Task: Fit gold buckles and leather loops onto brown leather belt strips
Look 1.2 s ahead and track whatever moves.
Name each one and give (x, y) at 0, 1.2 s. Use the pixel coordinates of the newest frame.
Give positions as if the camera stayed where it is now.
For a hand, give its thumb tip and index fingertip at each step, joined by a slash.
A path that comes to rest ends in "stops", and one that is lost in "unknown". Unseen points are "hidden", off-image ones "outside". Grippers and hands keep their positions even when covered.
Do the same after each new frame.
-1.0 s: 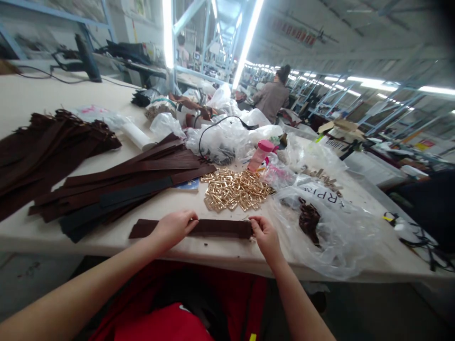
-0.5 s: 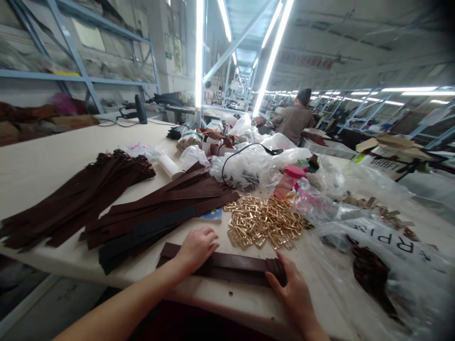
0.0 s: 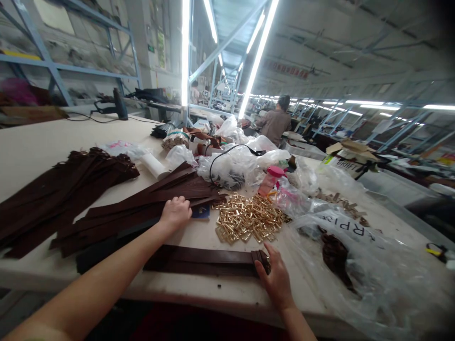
brown leather belt with gold buckle: (210, 257) (212, 246)
brown leather belt strip: (153, 202) (222, 280)
left hand: (190, 209)/(188, 208) (237, 273)/(236, 276)
right hand: (258, 261)/(265, 244) (333, 251)/(328, 245)

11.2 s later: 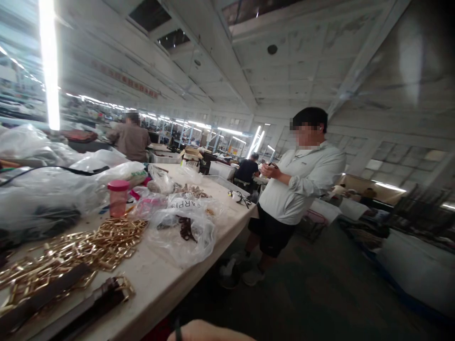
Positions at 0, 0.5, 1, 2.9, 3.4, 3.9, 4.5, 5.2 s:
brown leather belt strip: (36, 301) (36, 301) (36, 301) (36, 301) (36, 301) (36, 301) (36, 301) outside
white power bank with cable: hidden hidden (243, 229) hidden (307, 176) hidden hidden hidden

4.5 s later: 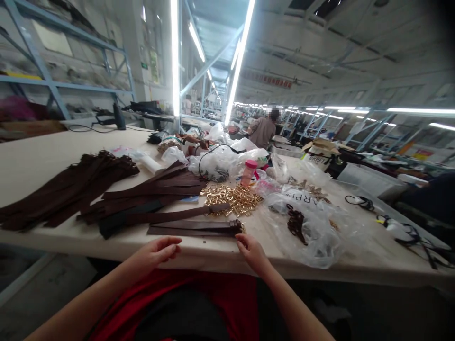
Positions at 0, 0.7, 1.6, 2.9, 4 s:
brown leather belt strip: (174, 215) (171, 218) (210, 246) (194, 236) (182, 253)
left hand: (178, 248)/(181, 243) (199, 210)/(201, 203) (218, 230)/(219, 224) (209, 211)/(209, 217) (201, 227)/(202, 233)
right hand: (238, 244)/(235, 237) (230, 236)/(228, 233) (222, 217)/(218, 221) (217, 211)/(220, 215) (217, 219)/(219, 218)

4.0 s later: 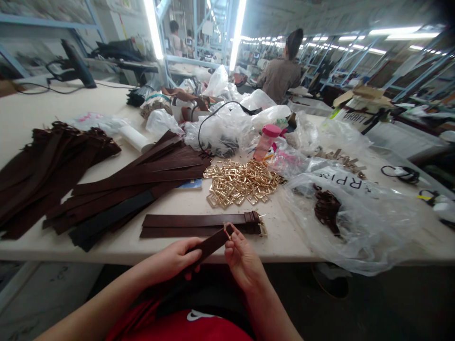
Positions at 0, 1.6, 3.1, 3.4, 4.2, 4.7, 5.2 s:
brown leather belt strip: (186, 262) (183, 273) hidden (203, 240) (188, 252) (195, 253) (191, 257)
gold buckle: (229, 230) (207, 244) hidden (216, 226) (204, 233) (210, 238) (204, 243)
small brown leather loop: hidden hidden (320, 198) (239, 220) (226, 220) (217, 234) (215, 241)
right hand: (232, 234)/(232, 227) (216, 244)/(216, 242) (317, 204)/(315, 207) (239, 227)/(239, 222) (228, 226)/(226, 229) (219, 231)/(221, 228) (232, 227)/(222, 229)

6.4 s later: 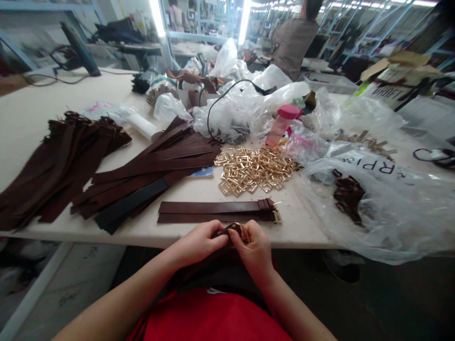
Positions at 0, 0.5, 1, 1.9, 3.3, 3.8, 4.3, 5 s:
brown leather belt with gold buckle: (217, 207) (217, 207) (217, 207) (203, 212) (58, 163) hidden hidden hidden
brown leather belt with gold buckle: (215, 217) (215, 217) (215, 217) (195, 222) (45, 163) hidden hidden hidden
brown leather belt strip: (206, 256) (201, 254) (203, 260) (247, 216) (72, 163) hidden hidden hidden
gold buckle: (234, 228) (245, 228) (241, 238) (280, 210) (93, 125) hidden hidden hidden
small brown leather loop: (229, 234) (229, 234) (225, 239) (268, 212) hidden hidden hidden hidden
brown leather belt strip: hidden hidden hidden hidden hidden (134, 164) (128, 144) (239, 221)
left hand: (229, 238)/(227, 240) (229, 241)/(227, 240) (228, 250)/(233, 234) (239, 234)/(241, 208) (78, 144)/(61, 130) (163, 154)/(164, 148) (173, 136)/(172, 137) (255, 225)/(248, 222)
right hand: (235, 229)/(246, 238) (239, 233)/(241, 223) (231, 239)/(231, 234) (273, 207)/(276, 199) unknown

